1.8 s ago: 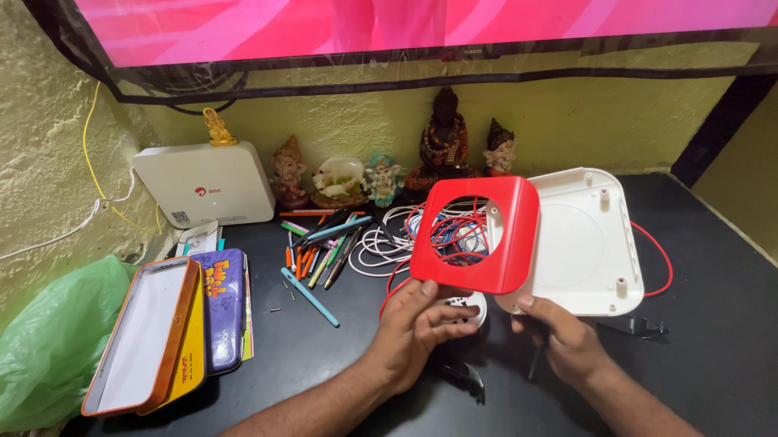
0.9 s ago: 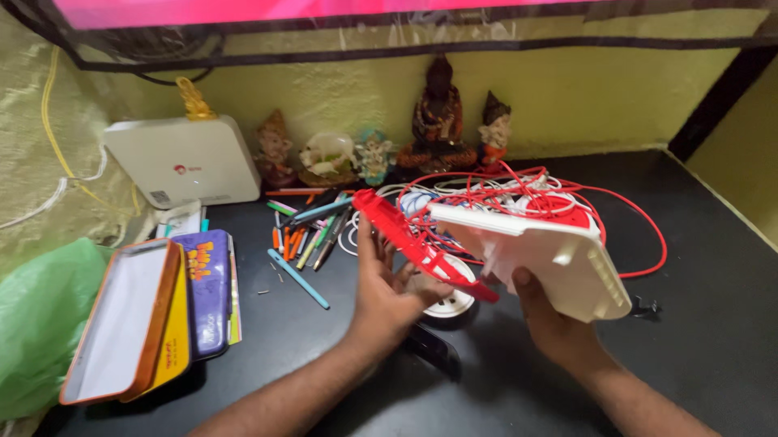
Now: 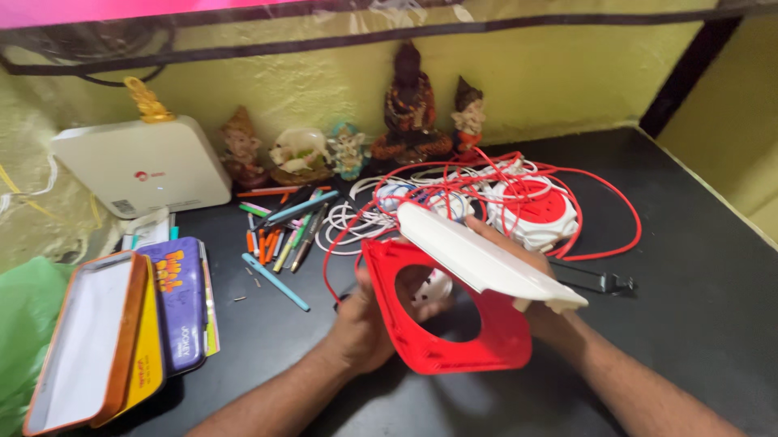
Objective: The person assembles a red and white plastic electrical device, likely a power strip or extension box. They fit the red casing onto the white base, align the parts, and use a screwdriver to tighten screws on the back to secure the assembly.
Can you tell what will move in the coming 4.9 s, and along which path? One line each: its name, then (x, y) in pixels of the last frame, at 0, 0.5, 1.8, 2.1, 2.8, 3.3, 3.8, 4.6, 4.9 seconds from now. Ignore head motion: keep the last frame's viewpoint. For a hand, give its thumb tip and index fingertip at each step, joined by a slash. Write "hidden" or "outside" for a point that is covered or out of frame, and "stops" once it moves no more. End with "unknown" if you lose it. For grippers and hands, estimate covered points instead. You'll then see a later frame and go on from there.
red plastic casing with round hole: (444, 318) (408, 341) (400, 319) (375, 329) (349, 340) (361, 353) (367, 348) (415, 389) (416, 375)
white plastic base plate: (486, 261) (444, 297) (444, 367) (426, 376) (419, 385) (442, 381) (444, 381) (464, 373) (495, 332)
left hand: (358, 270)/(426, 242) (338, 263)/(418, 251) (382, 268)/(420, 312) (381, 265)/(425, 296) (436, 284)/(430, 320) (458, 302)/(443, 320) (459, 294)/(441, 315) (478, 318)/(443, 324) (485, 247)/(438, 248)
right hand: (512, 292)/(478, 218) (440, 332)/(453, 243) (469, 350)/(442, 319) (461, 355)/(456, 330) (466, 388)/(429, 348) (451, 394)/(445, 358) (473, 368)/(448, 358) (483, 372)/(468, 350) (510, 202)/(464, 240)

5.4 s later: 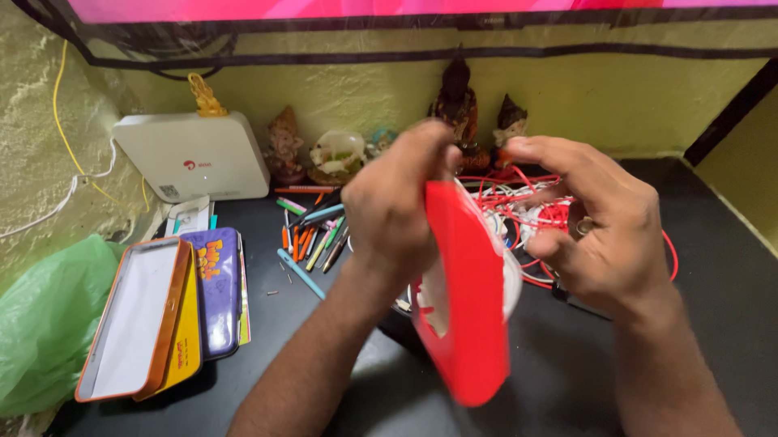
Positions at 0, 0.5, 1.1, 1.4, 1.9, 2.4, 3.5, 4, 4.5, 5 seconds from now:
red plastic casing with round hole: (464, 291) (336, 241) (459, 268) (460, 269) (492, 239) (625, 207) (429, 162) (480, 177) (523, 259) (488, 305)
white plastic base plate: (506, 261) (432, 253) (482, 243) (466, 266) (443, 300) (521, 297) (455, 150) (505, 145) (483, 168) (462, 154)
left hand: (457, 159)/(446, 146) (381, 140)/(390, 137) (454, 184)/(450, 159) (454, 189)/(445, 159) (453, 201)/(414, 140) (492, 231)/(529, 212) (451, 168)/(470, 165) (502, 195)/(489, 198) (504, 215)/(504, 179) (478, 211)/(461, 198)
right hand: (535, 251)/(527, 147) (440, 338)/(451, 155) (449, 294)/(437, 177) (448, 280)/(457, 240) (474, 248)/(469, 236) (518, 230)/(525, 224) (497, 185)/(492, 143) (539, 172)/(545, 125) (518, 185)/(521, 135) (511, 183)/(500, 146)

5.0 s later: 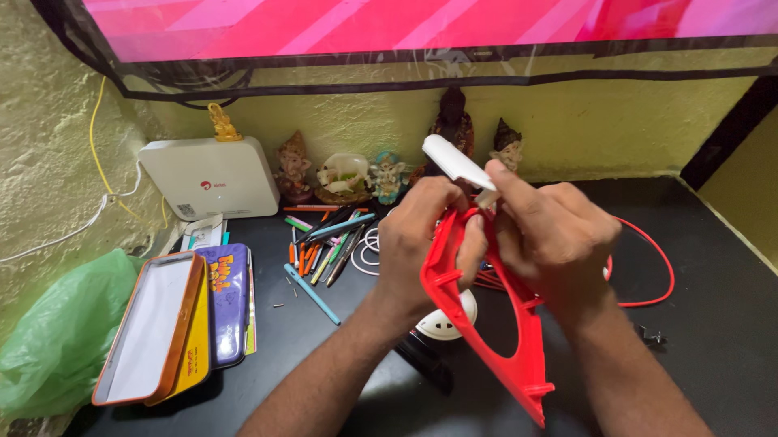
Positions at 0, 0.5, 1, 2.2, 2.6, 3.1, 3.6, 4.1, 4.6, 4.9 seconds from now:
red plastic casing with round hole: (486, 310) (487, 314) (418, 273) (405, 298) (362, 257) (445, 311) (304, 231) (307, 230) (518, 306) (464, 281)
white plastic base plate: (459, 168) (454, 175) (458, 169) (504, 332) (466, 324) (485, 365) (425, 256) (431, 235) (537, 240) (522, 226)
green tester screwdriver: hidden hidden hidden (565, 313) (533, 297) (504, 282) hidden hidden hidden hidden
left hand: (476, 220)/(459, 208) (471, 226)/(475, 214) (467, 219)/(484, 218) (497, 225)/(484, 232) (478, 214)/(471, 233) (474, 217)/(455, 195) (345, 142)/(375, 162) (324, 135)/(352, 155) (485, 275)/(475, 226) (466, 213)/(460, 194)
right hand: (507, 194)/(494, 160) (491, 202)/(487, 175) (498, 201)/(498, 172) (506, 278)/(500, 252) (488, 309)/(506, 262) (478, 220)/(445, 253) (427, 321)/(416, 228) (451, 294)/(436, 215) (545, 210)/(509, 181) (561, 182)/(532, 154)

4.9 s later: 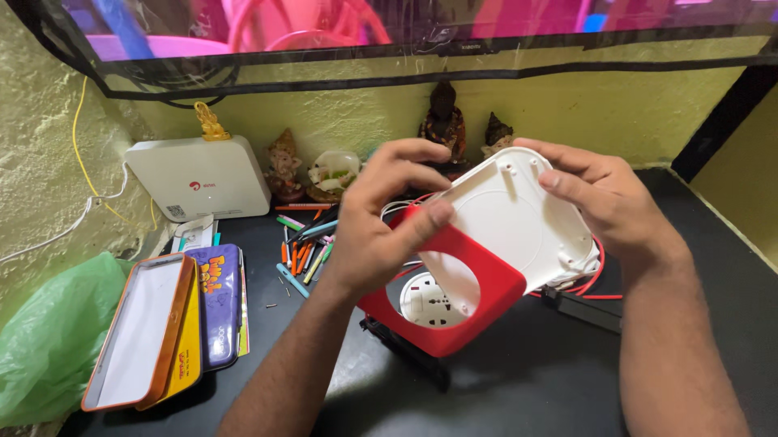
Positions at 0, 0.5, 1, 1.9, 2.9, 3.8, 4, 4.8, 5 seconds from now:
red plastic casing with round hole: (450, 282) (505, 212) (432, 117) (441, 104) (435, 226) (528, 353) (532, 356) (527, 338) (526, 318)
white plastic base plate: (511, 225) (542, 153) (528, 151) (531, 172) (476, 242) (536, 350) (536, 350) (544, 336) (545, 346)
green tester screwdriver: hidden (619, 217) (656, 206) (688, 220) hidden (623, 300) (552, 303) (638, 272) (626, 314)
left hand: (451, 213)/(445, 194) (472, 228)/(471, 175) (467, 221)/(449, 240) (455, 232)/(428, 254) (377, 296)/(417, 240) (489, 414)/(483, 307) (493, 408)/(479, 335) (477, 349)/(491, 330) (469, 319)/(475, 299)
right hand: (548, 181)/(520, 152) (601, 136)/(591, 102) (601, 198)/(614, 90) (608, 226)/(634, 112) (527, 212)/(526, 187) (621, 303)/(644, 290) (554, 335)/(584, 318) (642, 236)/(635, 215) (595, 244)/(587, 235)

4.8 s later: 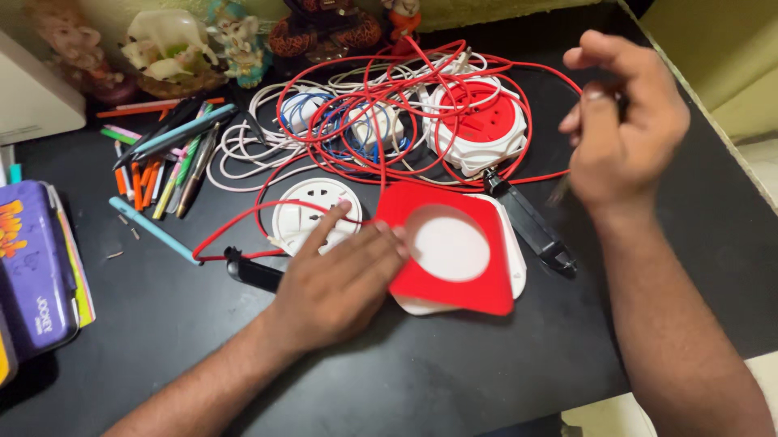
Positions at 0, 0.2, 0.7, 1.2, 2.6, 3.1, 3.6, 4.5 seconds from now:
red plastic casing with round hole: (444, 249) (442, 225) (361, 111) (394, 117) (428, 346) (461, 350) (442, 352) (443, 343)
white plastic base plate: (459, 251) (461, 262) (461, 159) (454, 190) (455, 318) (458, 301) (452, 299) (407, 264)
green tester screwdriver: (583, 146) (563, 202) (505, 236) hidden (545, 286) stops
left hand: (385, 271)/(398, 249) (372, 235)/(375, 211) (293, 169)/(292, 184) (334, 211)/(331, 194) (464, 377)/(425, 246) (449, 364)/(422, 247) (412, 344)/(409, 285) (428, 318)/(405, 286)
right hand: (594, 90)/(590, 57) (533, 108)/(523, 95) (482, 239)/(583, 123) (424, 231)/(496, 89) (477, 338)/(414, 213) (485, 335)/(415, 207) (466, 325)/(410, 226) (432, 310)/(433, 273)

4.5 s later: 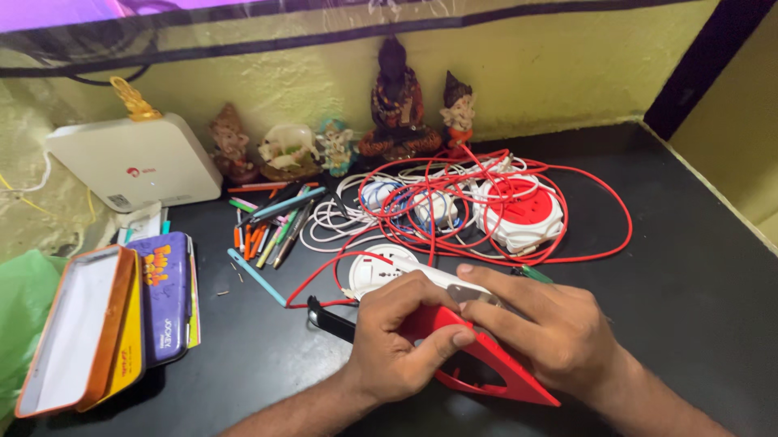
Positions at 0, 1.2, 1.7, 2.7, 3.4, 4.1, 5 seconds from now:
red plastic casing with round hole: (480, 358) (437, 386) (461, 394) (447, 336) (388, 322) (339, 325) (347, 326)
white plastic base plate: (456, 291) (463, 344) (487, 340) (494, 287) (432, 315) (402, 339) (402, 337)
green tester screwdriver: (535, 276) (535, 276) (535, 276) (535, 276) (526, 279) (499, 308) (493, 312)
left hand: (469, 336)/(452, 314) (460, 389)/(436, 353) (508, 434)/(479, 361) (464, 385)/(448, 268) (386, 302)/(419, 244) (349, 282)/(431, 276) (359, 277)/(445, 279)
right hand: (471, 337)/(474, 304) (535, 424)/(453, 258) (524, 429)/(452, 265) (473, 370)/(484, 242) (534, 293)/(535, 275) (525, 314)/(555, 314) (500, 298)/(507, 308)

